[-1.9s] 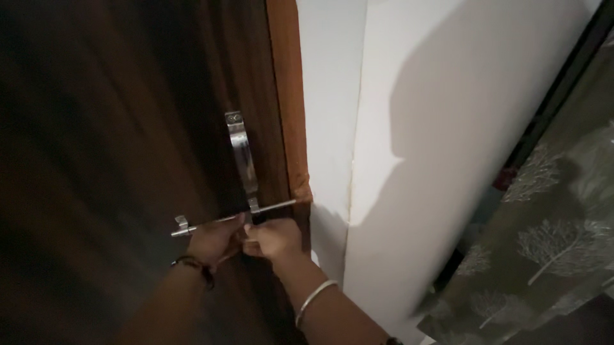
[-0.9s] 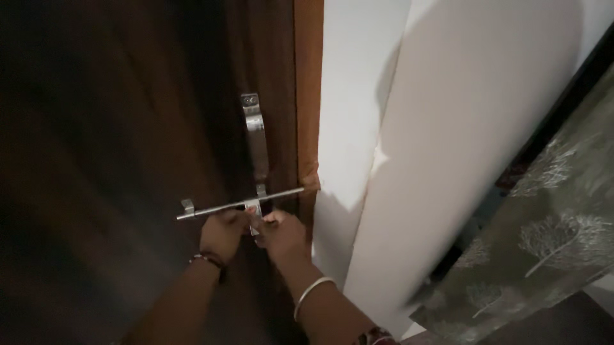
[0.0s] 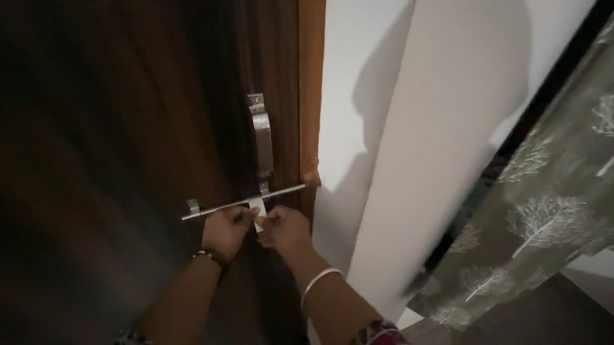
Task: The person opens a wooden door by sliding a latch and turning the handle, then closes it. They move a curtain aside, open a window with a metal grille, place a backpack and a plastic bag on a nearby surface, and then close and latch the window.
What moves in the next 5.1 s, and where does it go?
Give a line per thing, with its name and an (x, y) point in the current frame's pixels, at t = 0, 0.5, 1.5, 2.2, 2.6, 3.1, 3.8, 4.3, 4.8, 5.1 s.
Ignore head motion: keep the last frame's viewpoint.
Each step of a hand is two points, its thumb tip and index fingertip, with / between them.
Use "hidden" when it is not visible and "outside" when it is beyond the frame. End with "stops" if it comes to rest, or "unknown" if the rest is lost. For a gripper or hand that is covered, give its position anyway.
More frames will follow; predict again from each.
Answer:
steel sliding door bolt: (248, 201) (257, 194) (261, 197) (263, 195) (269, 191) (265, 192) (266, 193) (265, 194) (254, 196) (250, 201)
left hand: (257, 210)/(250, 217) (256, 212)/(256, 206) (262, 212)/(264, 215) (265, 202)/(271, 209) (271, 204)/(272, 208) (272, 200)/(267, 205) (271, 202)/(271, 205) (268, 199)/(279, 205) (264, 199)/(270, 201) (261, 202)/(271, 207)
right hand: (257, 217)/(263, 224) (269, 211)/(277, 214) (271, 210)/(277, 219) (271, 205)/(277, 214) (277, 210)/(282, 216) (273, 202)/(274, 212) (274, 207)/(275, 214) (284, 209)/(289, 220) (313, 138)/(320, 139) (274, 120)/(274, 133)

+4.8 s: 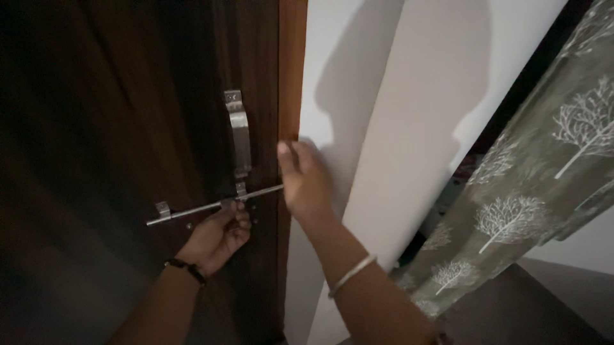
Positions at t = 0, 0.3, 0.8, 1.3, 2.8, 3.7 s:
dark wooden door: (144, 163) (144, 163) (140, 165) (146, 166) (123, 175) (115, 181)
steel sliding door bolt: (221, 204) (217, 209) (216, 215) (223, 215) (217, 216) (214, 220)
left hand: (233, 207)/(239, 209) (229, 210)/(241, 215) (227, 214)/(232, 225) (233, 211)/(237, 218) (235, 223)/(239, 225) (229, 217)/(232, 226)
right hand: (282, 141)/(290, 142) (238, 122)/(240, 136) (236, 131)/(234, 144) (244, 131)/(242, 141) (244, 131)/(246, 151) (243, 134)/(242, 154)

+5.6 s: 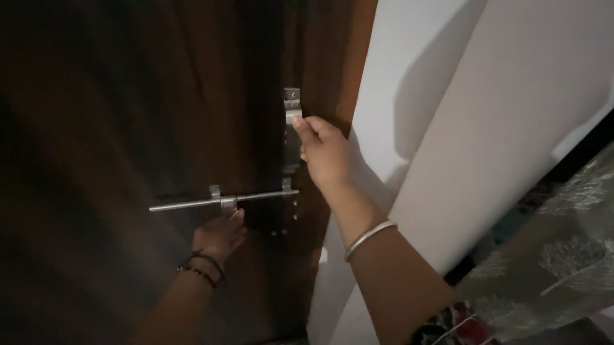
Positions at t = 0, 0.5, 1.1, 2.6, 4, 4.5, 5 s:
dark wooden door: (178, 163) (161, 165) (178, 161) (116, 176) (68, 240) (34, 267) (29, 286)
steel sliding door bolt: (224, 200) (200, 212) stops
left hand: (229, 214)/(236, 214) (250, 187)/(242, 171) (274, 180)/(268, 173) (253, 245)/(256, 200) (204, 291)/(207, 251) (178, 324)/(176, 272) outside/(153, 290)
right hand: (295, 121)/(294, 132) (270, 127)/(274, 143) (275, 128)/(275, 141) (267, 154)/(264, 170) (203, 225)/(221, 232) (161, 257)/(177, 257) (127, 285)/(149, 289)

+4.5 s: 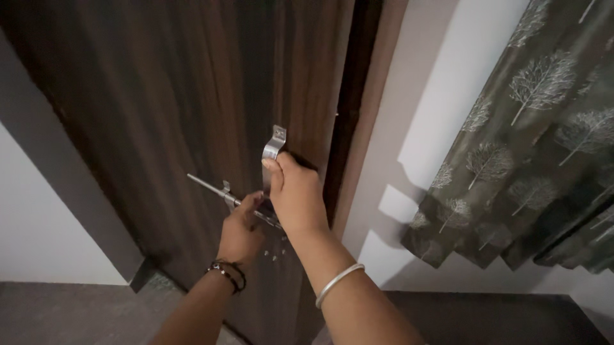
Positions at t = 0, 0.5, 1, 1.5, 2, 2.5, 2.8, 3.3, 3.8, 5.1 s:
dark wooden door: (206, 149) (191, 164) (149, 189) (115, 197) (104, 186) (125, 175) (152, 158) (188, 139) (201, 131) (198, 124)
left hand: (260, 228)/(262, 193) (238, 240)/(247, 202) (192, 257)/(200, 219) (152, 253)/(160, 225) (139, 250)/(138, 231) (140, 252)/(114, 244) (139, 251)/(111, 245) (134, 252)/(114, 248) (124, 249)/(105, 247) (115, 237)/(96, 233)
right hand: (267, 160)/(273, 166) (246, 174)/(254, 184) (196, 226)/(193, 204) (133, 244)/(107, 223) (94, 233)/(96, 172) (135, 192)/(129, 173) (129, 187)/(128, 179) (129, 194)/(138, 197) (122, 188)/(133, 193) (118, 183)/(133, 192)

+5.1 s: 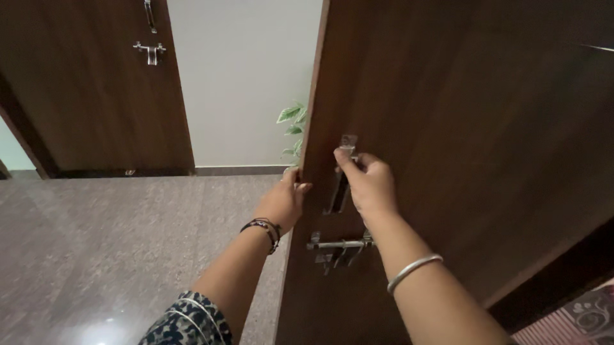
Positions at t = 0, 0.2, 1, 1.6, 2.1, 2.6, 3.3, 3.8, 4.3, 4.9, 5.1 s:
dark wooden door: (446, 163) (450, 159) (501, 154) (471, 156) (406, 143) (365, 133) (324, 110) (324, 110) (324, 110) (324, 110) hidden
left hand: (303, 186)/(299, 171) (305, 181)/(299, 170) (316, 175)/(311, 165) (319, 173)/(314, 158) (301, 166)/(295, 154) (291, 161)/(286, 148) (265, 131)/(246, 118) (378, 159)/(360, 134) outside unknown
right hand: (336, 153)/(341, 167) (334, 150)/(340, 164) (350, 144)/(354, 163) (352, 141)/(353, 154) (327, 135)/(330, 148) (316, 132)/(323, 144) (360, 139)/(371, 155) (441, 179)/(451, 191) outside unknown

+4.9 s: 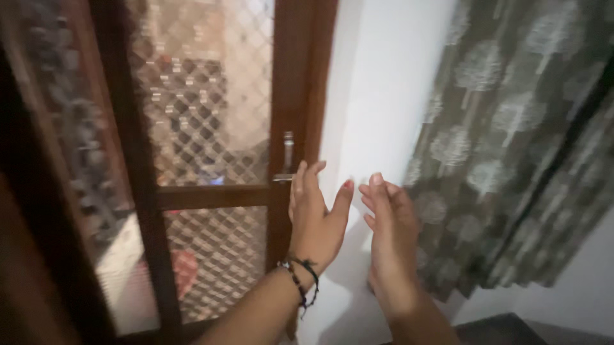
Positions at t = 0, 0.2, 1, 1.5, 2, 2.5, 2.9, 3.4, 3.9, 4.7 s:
green tree-print curtain: (499, 149) (499, 149) (499, 149) (449, 40) (457, 23) (496, 22) (568, 2) outside outside outside
left hand: (349, 185)/(322, 163) (373, 155)/(350, 132) (427, 89)/(398, 63) (435, 54)/(406, 13) (446, 26)/outside (504, 13)/outside (564, 19)/outside outside outside (589, 98)/(596, 68)
right hand: (378, 180)/(371, 185) (404, 151)/(398, 157) (477, 72)/(479, 79) (436, 16)/outside outside outside outside outside outside outside

